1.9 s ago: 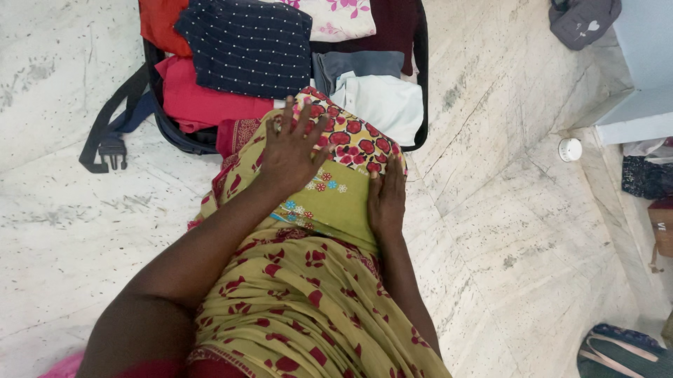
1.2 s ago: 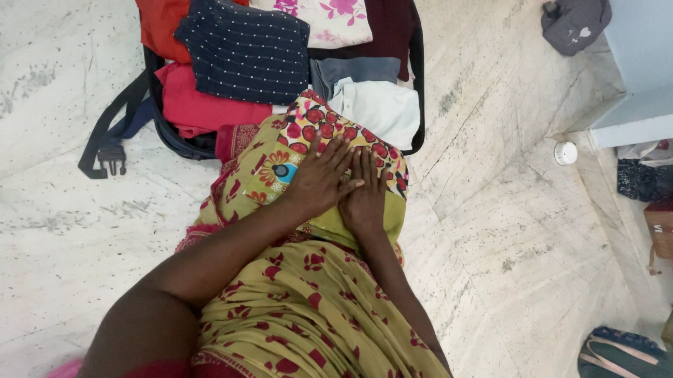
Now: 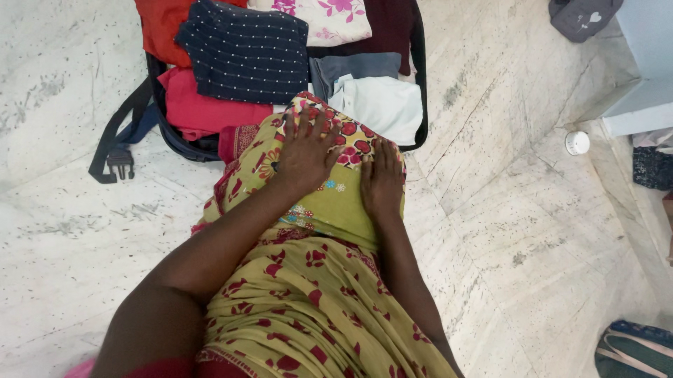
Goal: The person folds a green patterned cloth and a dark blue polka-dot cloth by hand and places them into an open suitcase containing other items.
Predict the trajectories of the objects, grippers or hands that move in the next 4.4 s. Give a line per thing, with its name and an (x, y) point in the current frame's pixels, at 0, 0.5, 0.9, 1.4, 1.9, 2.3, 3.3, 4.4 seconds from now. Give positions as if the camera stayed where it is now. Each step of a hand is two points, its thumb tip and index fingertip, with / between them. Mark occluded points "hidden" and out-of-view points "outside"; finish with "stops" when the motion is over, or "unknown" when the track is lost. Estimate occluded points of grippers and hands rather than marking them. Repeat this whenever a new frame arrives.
left hand: (343, 147)/(336, 121) (298, 120)/(287, 109) (362, 178)/(354, 144) (323, 119)/(317, 105) (300, 149)/(293, 111) (330, 122)/(318, 102) (327, 124)/(317, 113) (260, 198)/(288, 203)
right hand: (365, 159)/(379, 140) (403, 171)/(400, 171) (350, 172)/(365, 147) (399, 157)/(398, 154) (377, 209)/(406, 194) (385, 149)/(394, 140) (375, 143)/(378, 138) (399, 225)/(389, 213)

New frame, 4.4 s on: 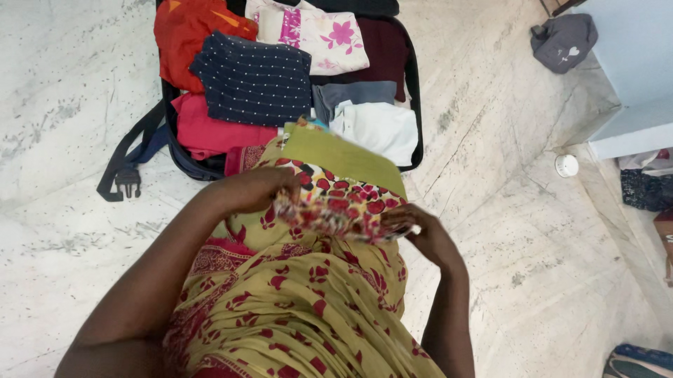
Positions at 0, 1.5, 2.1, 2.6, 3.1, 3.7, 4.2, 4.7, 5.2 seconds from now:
left hand: (271, 193)/(297, 199) (364, 181)/(353, 150) (333, 144)/(323, 118) (355, 151)/(341, 121) (345, 160)/(338, 135) (316, 140)/(302, 121) (351, 170)/(345, 151) (313, 125)/(307, 123) (363, 167)/(354, 138)
right hand: (401, 226)/(391, 214) (352, 179)/(363, 156) (389, 161)/(390, 153) (371, 163)/(387, 146) (364, 163)/(368, 149) (405, 179)/(405, 175) (364, 175)/(368, 158) (402, 164)/(388, 165) (362, 170)/(371, 152)

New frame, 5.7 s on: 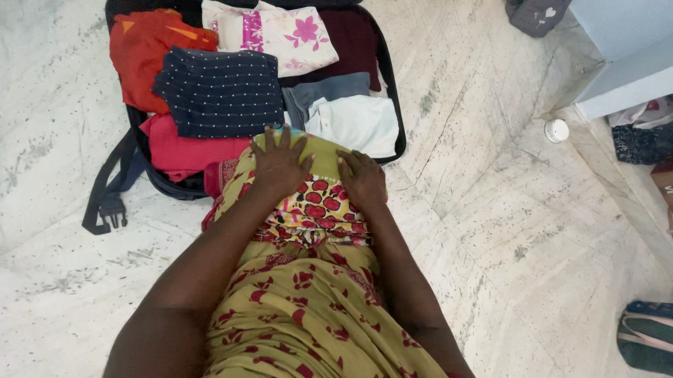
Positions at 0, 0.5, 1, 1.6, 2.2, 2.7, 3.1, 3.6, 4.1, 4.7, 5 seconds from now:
green cloth with red floral pattern: (313, 189) (319, 189) (360, 125) (316, 204) (312, 204) (315, 205) (313, 206) (311, 200) (313, 200) (317, 203) (314, 207)
left hand: (314, 155)/(301, 135) (277, 142)/(267, 147) (278, 133)/(278, 112) (325, 206)/(323, 179) (284, 164)/(273, 142) (336, 205)/(323, 175) (305, 166)/(295, 147) (329, 194)/(318, 155) (308, 160)/(298, 141) (276, 212)/(252, 178) (340, 239)/(326, 201)
right hand: (339, 160)/(339, 149) (382, 169)/(372, 174) (425, 160)/(429, 149) (356, 206)/(348, 185) (372, 189)/(377, 180) (322, 204)/(332, 177) (364, 178)/(368, 171) (338, 204)/(351, 178) (355, 170)/(359, 161) (368, 234)/(393, 220) (324, 232)/(343, 197)

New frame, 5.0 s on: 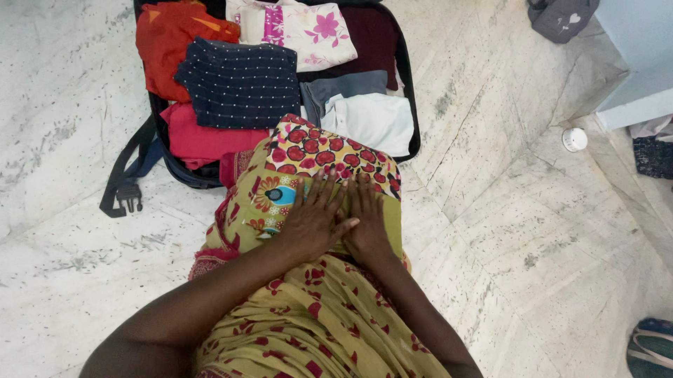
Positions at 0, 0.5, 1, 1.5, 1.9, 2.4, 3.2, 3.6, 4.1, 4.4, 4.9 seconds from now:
left hand: (353, 222)/(341, 184) (341, 159)/(323, 132) (304, 162)/(275, 129) (294, 231)/(247, 186) (354, 199)/(338, 166) (330, 152)/(303, 121) (304, 219)/(265, 169) (346, 187)/(328, 151) (313, 137)/(289, 113) (305, 161)/(259, 128) (295, 220)/(250, 174)
right hand: (338, 214)/(358, 180) (354, 162)/(366, 142) (362, 180)/(396, 166) (357, 238)/(401, 218) (323, 205)/(340, 168) (360, 166)/(384, 150) (361, 228)/(396, 202) (326, 184)/(339, 156) (359, 157)/(383, 148) (359, 180)/(392, 168) (362, 225)/(398, 208)

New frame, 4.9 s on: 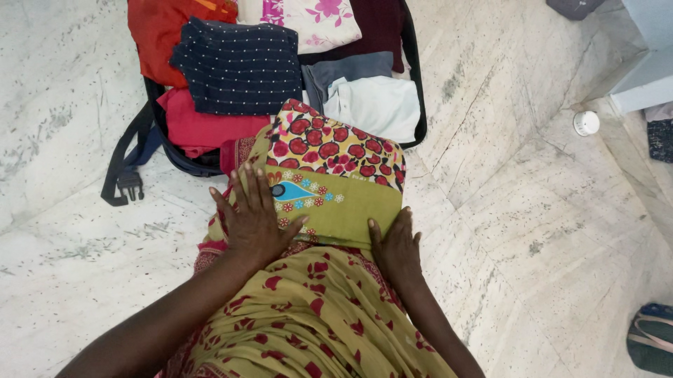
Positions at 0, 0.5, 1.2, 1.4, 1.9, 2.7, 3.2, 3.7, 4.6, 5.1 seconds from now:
green cloth with red floral pattern: (334, 178) (334, 179) (331, 176) (330, 175) (333, 181) (373, 111) (322, 185) (316, 180) (319, 182) (332, 187)
left hand: (303, 216)/(258, 168) (355, 185)/(340, 143) (331, 165)/(305, 118) (319, 181)/(283, 131) (293, 216)/(247, 172) (296, 111)/(288, 77) (259, 200)/(270, 190) (319, 204)/(309, 167) (333, 177)/(324, 148) (296, 130)/(285, 120)
right hand: (371, 221)/(407, 204) (337, 177)/(350, 148) (358, 170)/(396, 152) (359, 184)/(403, 170) (379, 230)/(409, 222) (443, 146)/(455, 131) (396, 213)/(378, 208) (335, 197)/(356, 170) (319, 178)/(334, 150) (384, 157)/(393, 148)

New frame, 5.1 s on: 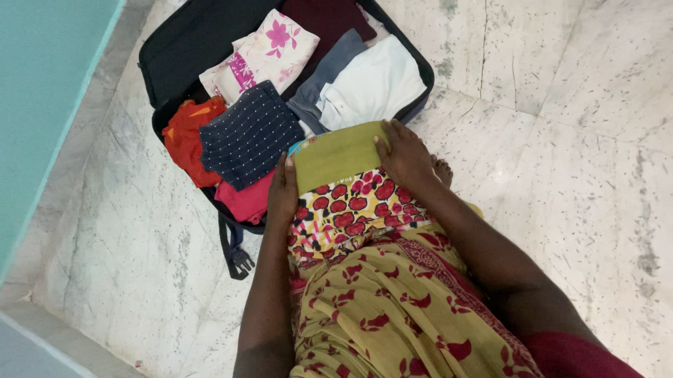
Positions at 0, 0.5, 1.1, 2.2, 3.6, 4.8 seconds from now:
green cloth with red floral pattern: (349, 189) (353, 177) (351, 184) (325, 121) (341, 182) (330, 191)
left hand: (289, 162)/(285, 156) (300, 159)/(282, 135) (325, 162)/(310, 143) (241, 162)/(233, 147) (289, 154)/(277, 137) (579, 344)/(571, 325)
right hand: (376, 137)/(386, 121) (362, 148)/(378, 121) (357, 155)/(370, 131) (404, 115)/(399, 105) (374, 144)/(391, 125) (349, 193)/(335, 163)

